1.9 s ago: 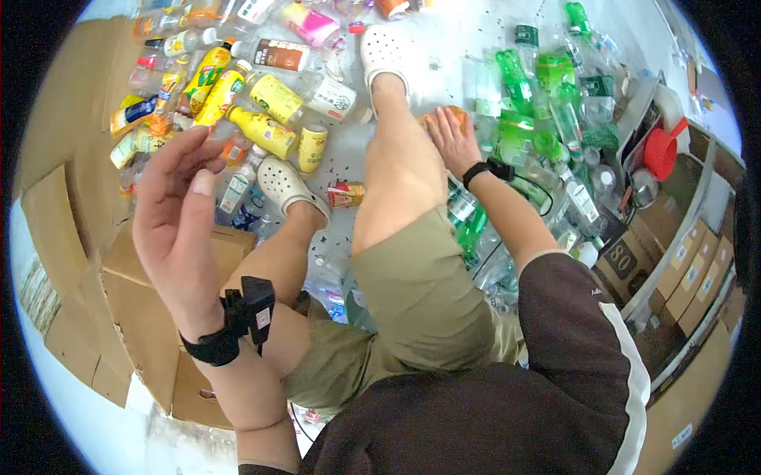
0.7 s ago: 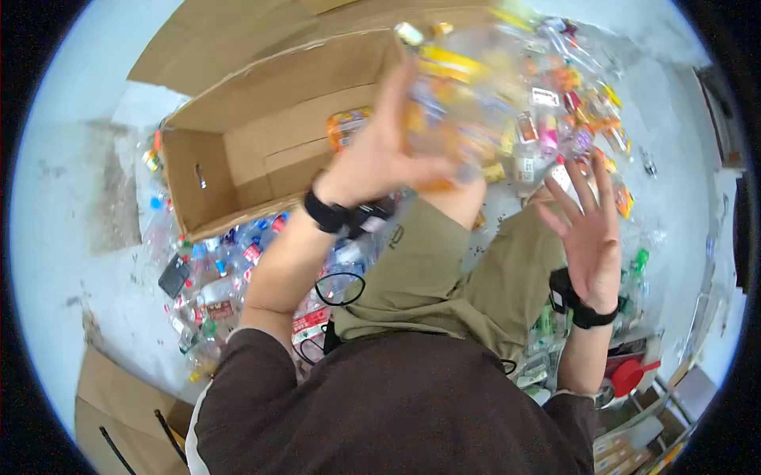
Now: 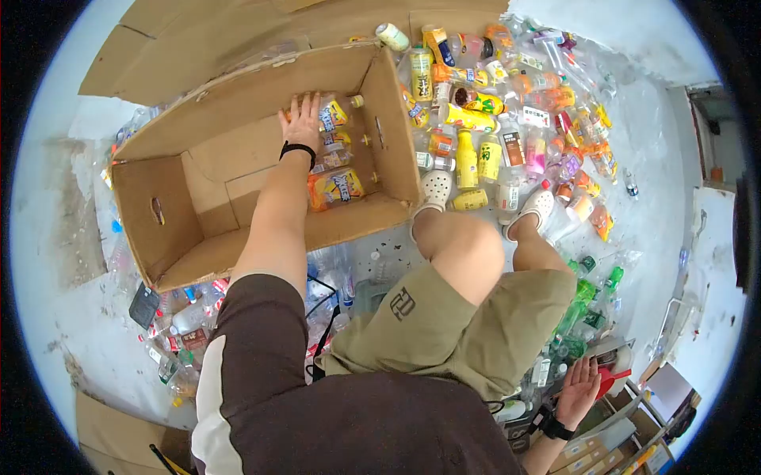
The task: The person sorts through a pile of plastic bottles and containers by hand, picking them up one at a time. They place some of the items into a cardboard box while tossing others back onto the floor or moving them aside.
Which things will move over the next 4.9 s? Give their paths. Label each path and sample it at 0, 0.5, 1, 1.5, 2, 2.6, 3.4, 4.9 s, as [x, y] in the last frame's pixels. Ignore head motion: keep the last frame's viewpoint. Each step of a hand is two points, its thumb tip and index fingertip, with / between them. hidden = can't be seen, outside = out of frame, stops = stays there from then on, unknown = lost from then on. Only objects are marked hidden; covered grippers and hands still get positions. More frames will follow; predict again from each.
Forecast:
orange-labelled iced tea bottle: [329, 115] [320, 116] [320, 118] [320, 118] [320, 118] [320, 118] [268, 107] [298, 124]
open cardboard box: [268, 166] [268, 166] [268, 166] [268, 166] [268, 166] [259, 165] [227, 184] [311, 175]
left hand: [312, 130]/[316, 92] [311, 141]/[313, 120] [342, 308]/[352, 295] unknown
right hand: [600, 376]/[595, 358] [594, 363]/[592, 344] [569, 370]/[566, 355] [554, 330]/[547, 324] [589, 295]/[583, 291] [595, 339]/[592, 328] [590, 343]/[588, 333] [620, 142]/[613, 133]

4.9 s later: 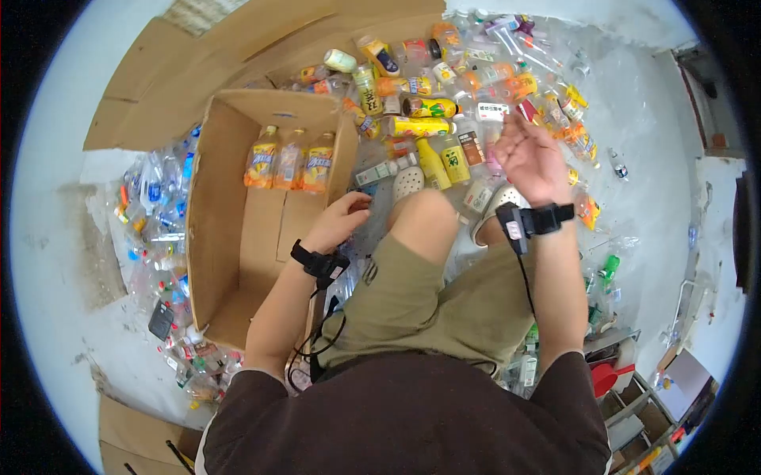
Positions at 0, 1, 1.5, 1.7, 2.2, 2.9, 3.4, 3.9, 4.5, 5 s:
yellow grapefruit drink bottle with white cap: [422, 126] [514, 129] [502, 127] [501, 120] [492, 112] [478, 112] [410, 105] [287, 227] [296, 225] [296, 225]
yellow and green bottle with orange cap: [430, 108] [430, 108] [441, 114] [447, 103] [259, 168] [315, 223] [308, 234] stops
left hand: [368, 211]/[371, 199] [482, 134]/[481, 103] [424, 127]/[423, 110] [440, 125]/[428, 109] [272, 209]/[247, 184] [311, 236]/[299, 224] [377, 156]/[359, 114] [291, 253]/[273, 242] [343, 145]/[347, 128] [440, 163]/[419, 151]
right hand: [528, 128]/[518, 120] [514, 102]/[514, 104] [512, 96]/[510, 98] [508, 94]/[504, 96] [488, 100]/[479, 102] [473, 101]/[464, 101] [403, 127]/[392, 103] [488, 97]/[472, 91] [532, 110]/[520, 104] [562, 128]/[555, 125]

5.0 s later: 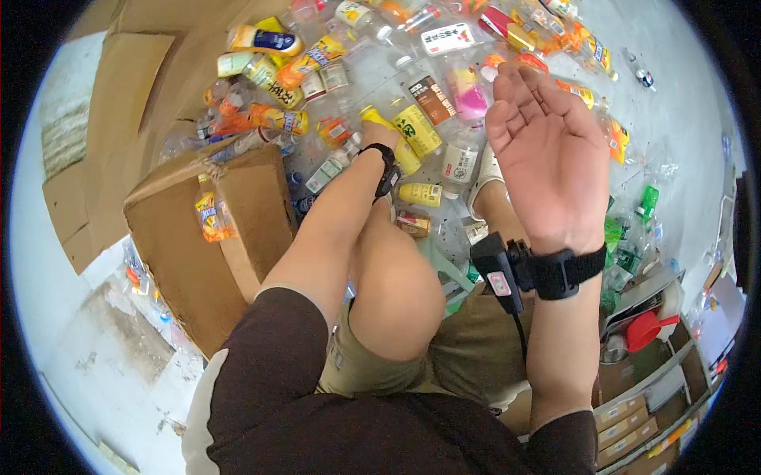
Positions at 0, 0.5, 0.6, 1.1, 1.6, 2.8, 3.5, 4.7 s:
solid yellow contoured bottle: [394, 142] [399, 107] [430, 102] [471, 80] [469, 100] [244, 425] [225, 282] hidden
clear bottle with pale yellow and green label: [416, 128] [410, 123] [409, 122] [403, 118] [142, 277] [247, 264] stops
left hand: [396, 133]/[367, 125] [392, 89]/[387, 70] [410, 76]/[408, 44] [409, 122]/[379, 125] [144, 276]/[130, 241] [237, 386]/[211, 359] [239, 300]/[225, 293] [304, 93]/[290, 65]
right hand: [553, 89]/[536, 78] [488, 77]/[483, 64] [453, 88]/[454, 65] [485, 52]/[475, 42] [504, 78]/[472, 46] [252, 445]/[235, 409] [427, 461]/[432, 417] [418, 81]/[402, 82]

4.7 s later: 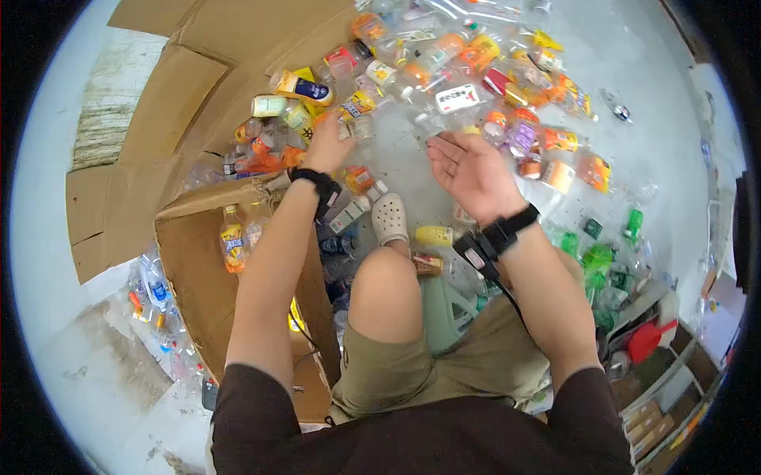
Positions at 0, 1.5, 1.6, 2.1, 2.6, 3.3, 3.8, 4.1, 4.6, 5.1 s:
dented orange-labelled iced tea bottle: [351, 109] [446, 104] [443, 114] [479, 202] [567, 347] [319, 447] [283, 349] [303, 340] stops
navy and orange labelled bottle: [302, 88] [304, 91] [294, 90] [240, 336] [319, 343] stops
left hand: [350, 139]/[338, 113] [286, 100]/[286, 78] [271, 102]/[268, 78] [266, 368]/[244, 359] [320, 364]/[310, 360] [300, 422]/[271, 397] [291, 350]/[278, 351] [308, 350]/[296, 345] [304, 344]/[287, 340] [265, 335]/[251, 322]
right hand: [458, 135]/[444, 136] [437, 106]/[442, 98] [439, 111]/[441, 102] [491, 192]/[470, 167] [575, 367]/[557, 320] [327, 459]/[310, 424] [356, 460]/[346, 415] [396, 451]/[388, 413] [416, 439]/[405, 408] [476, 317]/[457, 292]

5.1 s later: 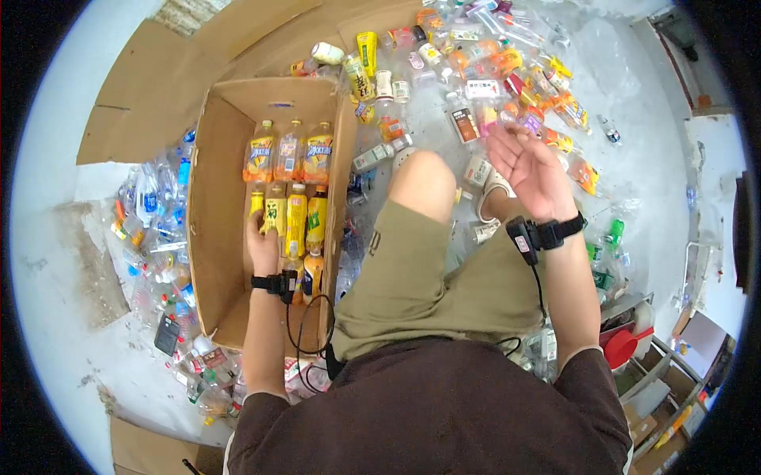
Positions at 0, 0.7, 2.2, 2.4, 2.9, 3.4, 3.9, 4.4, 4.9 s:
orange-labelled iced tea bottle: [363, 110] [352, 103] [483, 55] [483, 57] [490, 94] [510, 182] [297, 261] [241, 280] [256, 265]
pale yellow bottle with black characters: [358, 77] [358, 77] [357, 84] [381, 47] [222, 206] [269, 266] [276, 265] stops
left hand: [274, 228]/[263, 212] [373, 111]/[352, 115] [368, 96]/[354, 97] [399, 63]/[386, 58] [233, 229]/[206, 221] [282, 282]/[269, 270] [280, 290]/[261, 236] [252, 273]/[235, 264] [260, 273]/[245, 268]
right hand: [522, 137]/[507, 126] [502, 76]/[491, 75] [499, 58]/[486, 70] [499, 65]/[486, 65] [512, 91]/[490, 85] [540, 197]/[515, 170] [335, 297]/[329, 233] [416, 262]/[421, 208] [470, 255]/[471, 216]

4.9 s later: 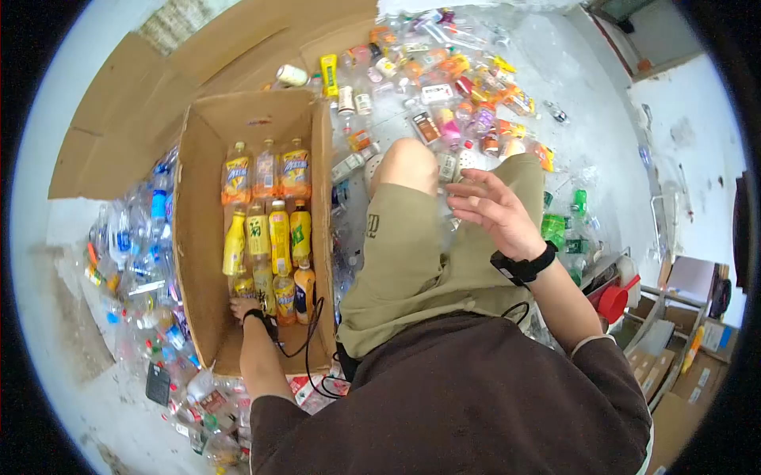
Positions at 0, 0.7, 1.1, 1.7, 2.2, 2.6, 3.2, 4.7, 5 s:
orange-labelled iced tea bottle: [243, 291] hidden hidden hidden hidden hidden hidden [243, 313] [243, 313]
clear juice bottle with orange label: [359, 139] [359, 139] [359, 139] [363, 138] [448, 52] [452, 50] [474, 57] [453, 203] [473, 195]
slim clear bottle with white and green label: [352, 164] [352, 164] [352, 164] [352, 164] [352, 164] [359, 158] [367, 46] [302, 283] [254, 280]
left hand: [249, 299]/[232, 296] [272, 198]/[268, 180] [371, 132]/[364, 125] [362, 149]/[346, 138] [436, 40]/[445, 23] [360, 163]/[350, 146] [380, 68]/[356, 45] [310, 296]/[287, 287] [262, 293]/[247, 282]
right hand: [476, 200]/[466, 173] [484, 106]/[473, 101] [487, 81]/[480, 80] [476, 69]/[465, 71] [456, 59]/[445, 67] [453, 60]/[446, 60] [476, 70]/[466, 68] [465, 236]/[446, 194] [482, 226]/[466, 189]

